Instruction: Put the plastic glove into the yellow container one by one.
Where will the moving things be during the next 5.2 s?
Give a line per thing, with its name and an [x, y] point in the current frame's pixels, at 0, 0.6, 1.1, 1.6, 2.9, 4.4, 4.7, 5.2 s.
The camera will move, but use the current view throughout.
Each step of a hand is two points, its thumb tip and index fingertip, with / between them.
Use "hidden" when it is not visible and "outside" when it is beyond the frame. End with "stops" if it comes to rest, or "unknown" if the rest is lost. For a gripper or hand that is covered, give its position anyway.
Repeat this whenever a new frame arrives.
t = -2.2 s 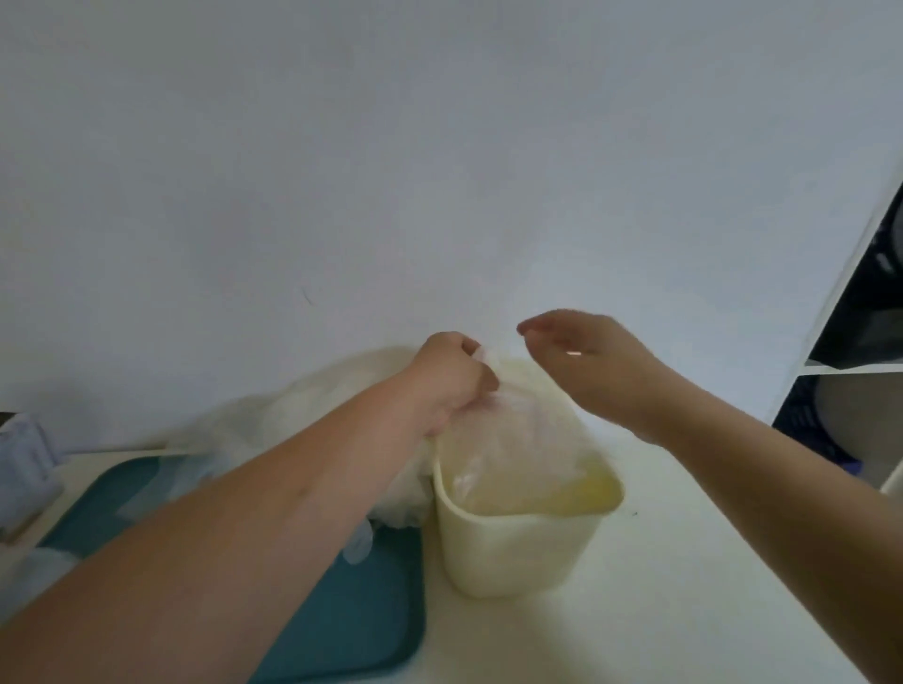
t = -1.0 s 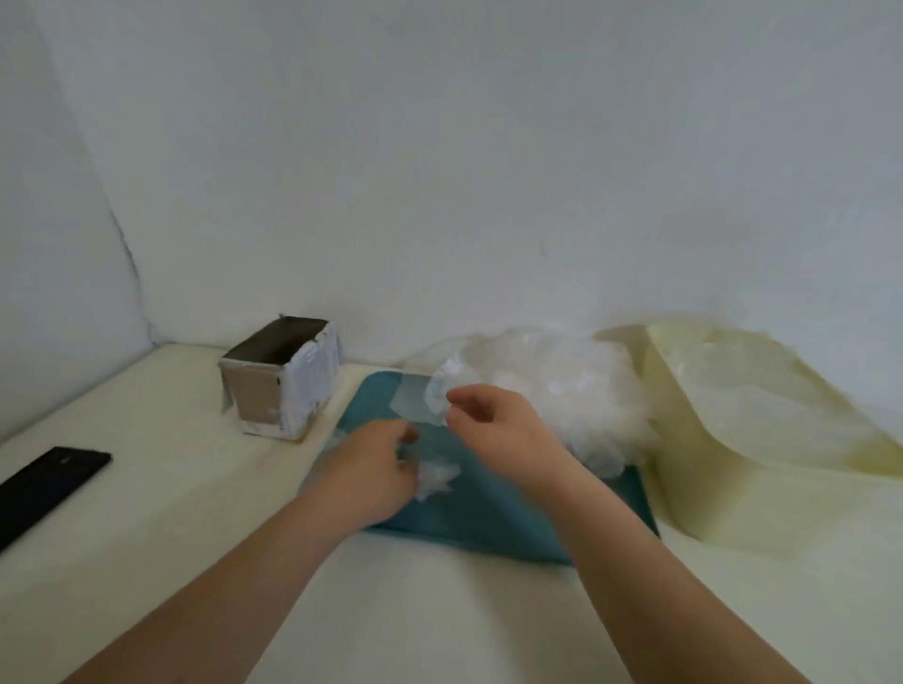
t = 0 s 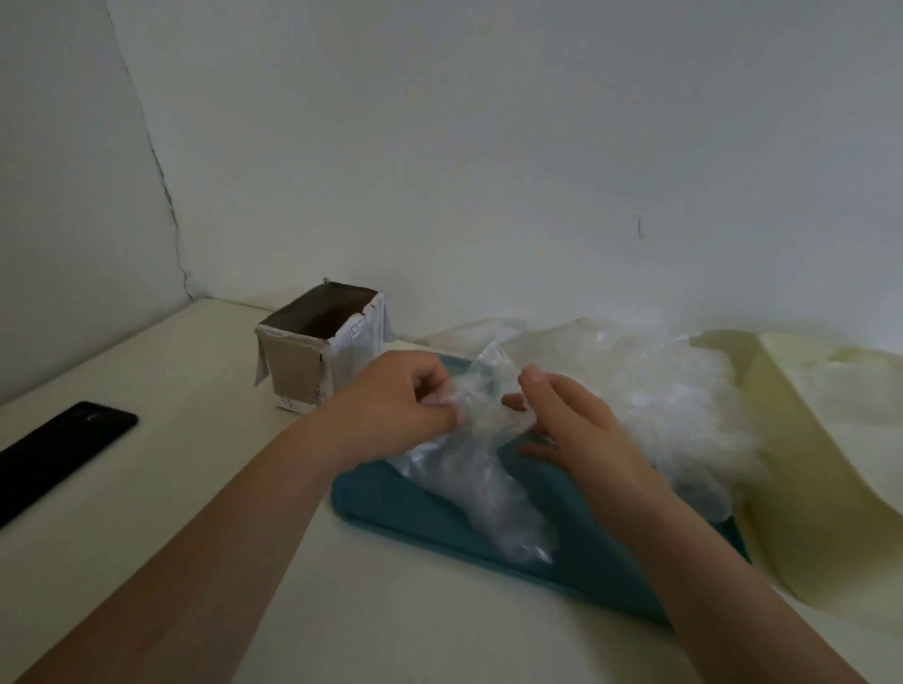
clear plastic glove: [473, 465] [531, 431] [480, 418] [509, 449] [532, 417] [673, 617] outside outside
left hand: [458, 413]/[443, 409] [487, 366]/[486, 362] [477, 368]/[474, 362] [501, 409]/[505, 382] [448, 364]/[441, 354] [523, 318]/[537, 343] [639, 315]/[637, 332] [781, 217]/[781, 256]
right hand: [528, 371]/[507, 386] [545, 373]/[521, 388] [535, 401]/[528, 390] [538, 387]/[522, 394] [583, 378]/[571, 368] [600, 408]/[596, 422] [825, 330]/[802, 334] outside

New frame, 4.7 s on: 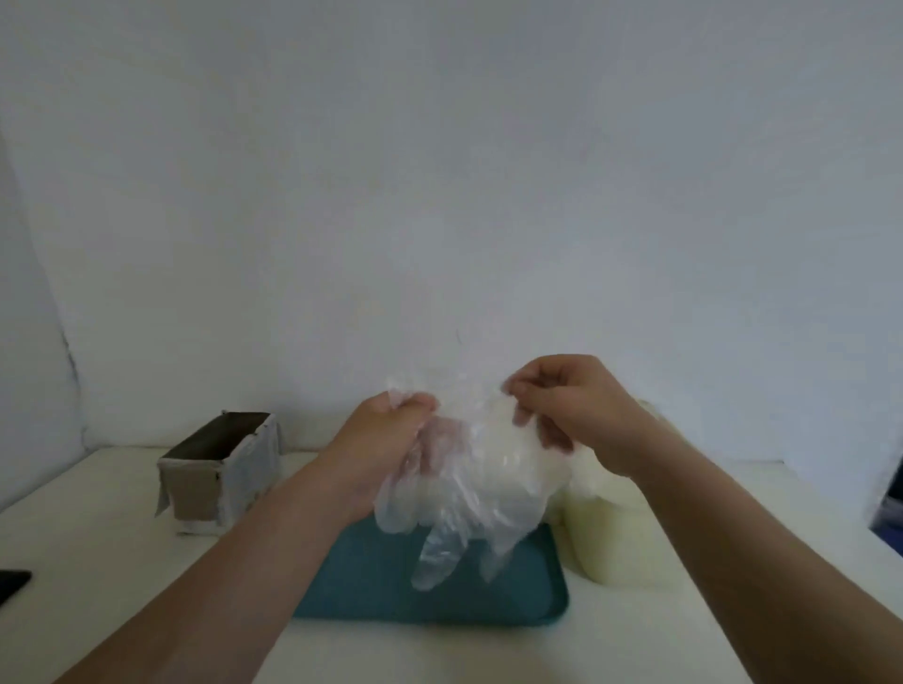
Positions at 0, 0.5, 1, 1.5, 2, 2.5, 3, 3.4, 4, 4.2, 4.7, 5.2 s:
clear plastic glove: [473, 472] [543, 428] [636, 429] [634, 421] hidden hidden hidden hidden hidden hidden hidden hidden
clear plastic glove: hidden hidden hidden hidden hidden hidden [392, 486] [369, 455] [401, 454] [370, 458] [362, 552] [416, 554]
left hand: [432, 400]/[440, 411] [492, 334]/[510, 352] [591, 396]/[588, 380] [571, 377]/[569, 359] [536, 412]/[540, 396] [392, 473]/[399, 460] [365, 501]/[376, 492] [359, 434]/[348, 452] [389, 452]/[385, 453] [334, 406]/[351, 411] [376, 492]/[379, 485] [353, 505]/[342, 510]
right hand: [522, 393]/[512, 397] [599, 388]/[608, 393] [658, 376]/[656, 342] [575, 432]/[574, 415] [607, 491]/[588, 471] [442, 458]/[419, 424] [412, 506]/[415, 489] [373, 470]/[386, 434] [407, 422]/[407, 446] [413, 427]/[435, 452] [359, 495]/[364, 428] [397, 499]/[382, 502]

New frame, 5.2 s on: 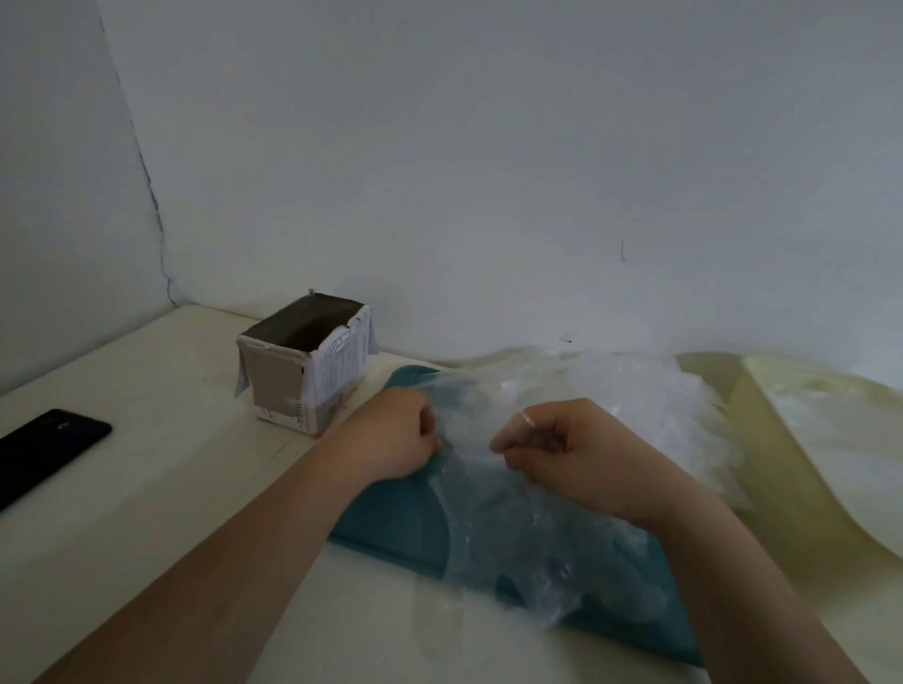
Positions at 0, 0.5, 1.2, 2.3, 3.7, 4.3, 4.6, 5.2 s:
clear plastic glove: [525, 522] [495, 464] [510, 462] [662, 513] [902, 489] hidden hidden hidden
left hand: [445, 436]/[432, 439] [444, 372]/[453, 377] [464, 304]/[466, 334] [633, 384]/[628, 378] [861, 404]/[891, 401] [682, 356]/[696, 341] [543, 433]/[544, 387] [480, 441]/[490, 434]
right hand: [514, 452]/[495, 452] [519, 411]/[502, 404] [539, 404]/[527, 402] [717, 416]/[735, 437] outside [799, 462]/[787, 434] [665, 384]/[626, 353] [537, 433]/[535, 418]

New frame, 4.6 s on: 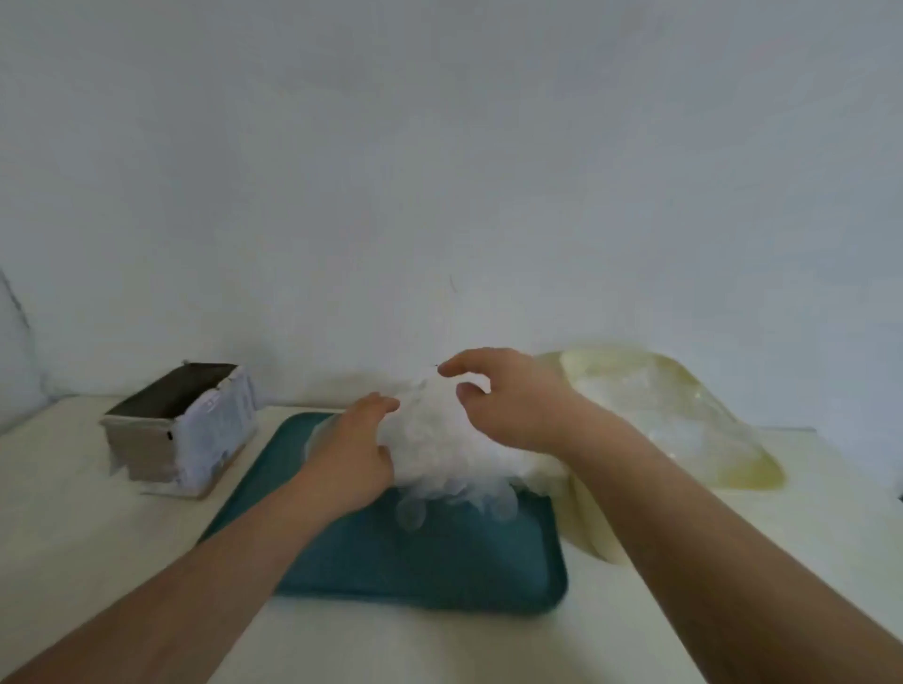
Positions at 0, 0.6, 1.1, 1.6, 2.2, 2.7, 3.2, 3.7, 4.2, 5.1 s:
clear plastic glove: hidden [378, 442] [386, 403] [376, 450] [341, 467] [379, 475] [389, 550] [366, 501] [370, 488] [450, 421]
left hand: [395, 447]/[401, 408] [355, 467]/[361, 459] [340, 406]/[358, 415] [343, 371]/[361, 385] [333, 395]/[345, 413] [334, 416]/[331, 429] [323, 472]/[312, 469] [344, 416]/[355, 426] [336, 414]/[336, 385] [385, 366]/[384, 368]
right hand: [465, 385]/[440, 367] [401, 449]/[403, 436] [444, 349]/[393, 409] [404, 388]/[393, 385] [361, 431]/[377, 375] [418, 394]/[410, 405] [355, 471]/[357, 482] [369, 418]/[364, 416] [391, 406]/[390, 410] [511, 313]/[505, 331]

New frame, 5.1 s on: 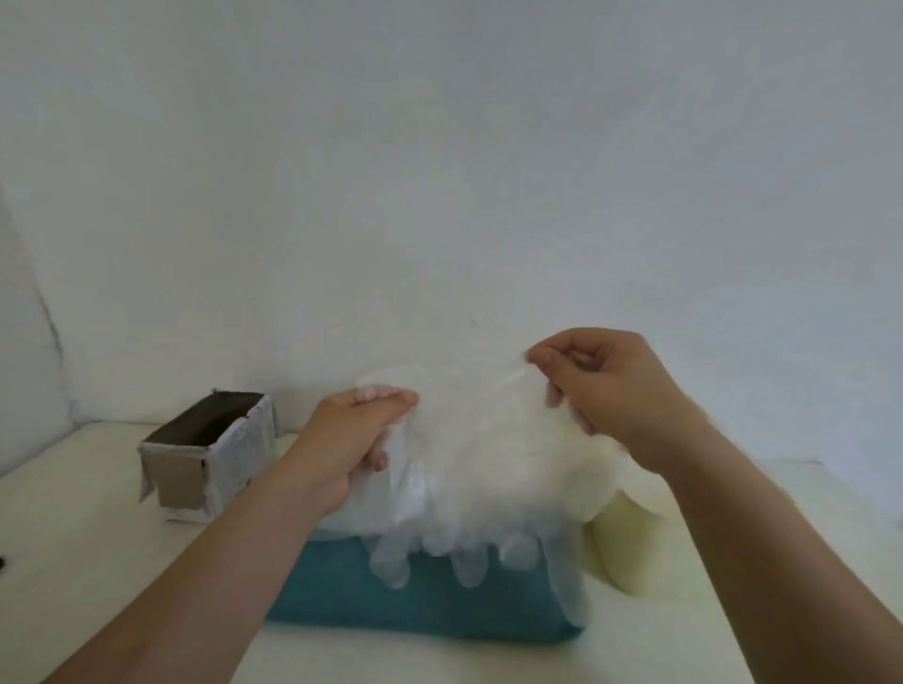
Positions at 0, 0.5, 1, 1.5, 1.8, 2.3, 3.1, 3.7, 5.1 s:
clear plastic glove: [480, 451] [592, 403] [673, 427] [644, 425] hidden hidden hidden hidden hidden
clear plastic glove: hidden hidden hidden hidden hidden hidden [380, 490] [403, 468] [391, 524]
left hand: [416, 398]/[414, 399] [547, 298]/[561, 306] [637, 392]/[643, 388] [593, 373]/[584, 358] [546, 398]/[547, 392] [402, 470]/[400, 465] [337, 476]/[347, 489] [362, 433]/[374, 433] [338, 492]/[318, 503]
right hand: [539, 350]/[533, 367] [664, 345]/[670, 361] [703, 357]/[691, 331] [604, 465]/[595, 426] [612, 473]/[602, 456] [436, 438]/[423, 431] [411, 475]/[420, 452] [452, 367]/[441, 397] [432, 472]/[401, 458]

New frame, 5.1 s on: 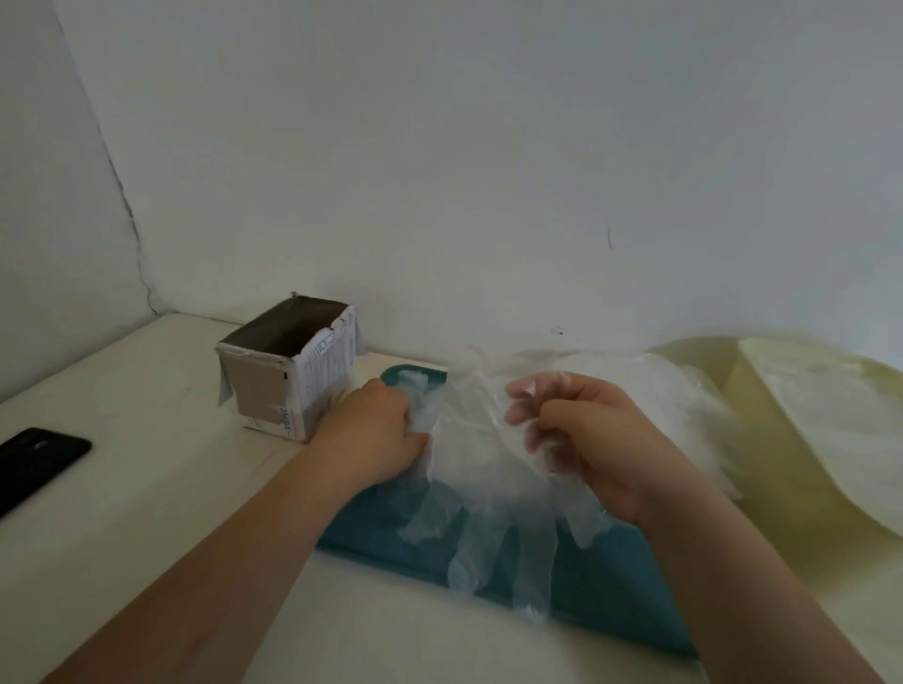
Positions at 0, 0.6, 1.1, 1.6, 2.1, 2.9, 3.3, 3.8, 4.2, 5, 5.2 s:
clear plastic glove: [494, 479] [517, 470] [531, 461] [513, 440] [489, 409] [747, 339] outside [871, 456] [802, 433] hidden hidden
clear plastic glove: hidden hidden hidden hidden hidden [483, 530] [483, 530] [483, 530] [483, 530] [483, 530] [484, 503]
left hand: [424, 428]/[403, 437] [460, 374]/[477, 376] [483, 365]/[506, 327] [482, 348]/[474, 348] [416, 268]/[405, 260] outside/[876, 262] outside [854, 374]/[855, 358] [784, 348]/[773, 329] [507, 496]/[468, 471] [494, 512]/[466, 491]
right hand: [547, 426]/[512, 404] [518, 397]/[508, 396] [521, 412]/[517, 414] [525, 407]/[527, 423] [560, 379]/[559, 400] [870, 340]/[883, 363] outside [888, 382]/[852, 351] [773, 487]/[757, 468] [536, 441]/[518, 434] [528, 435]/[516, 432]

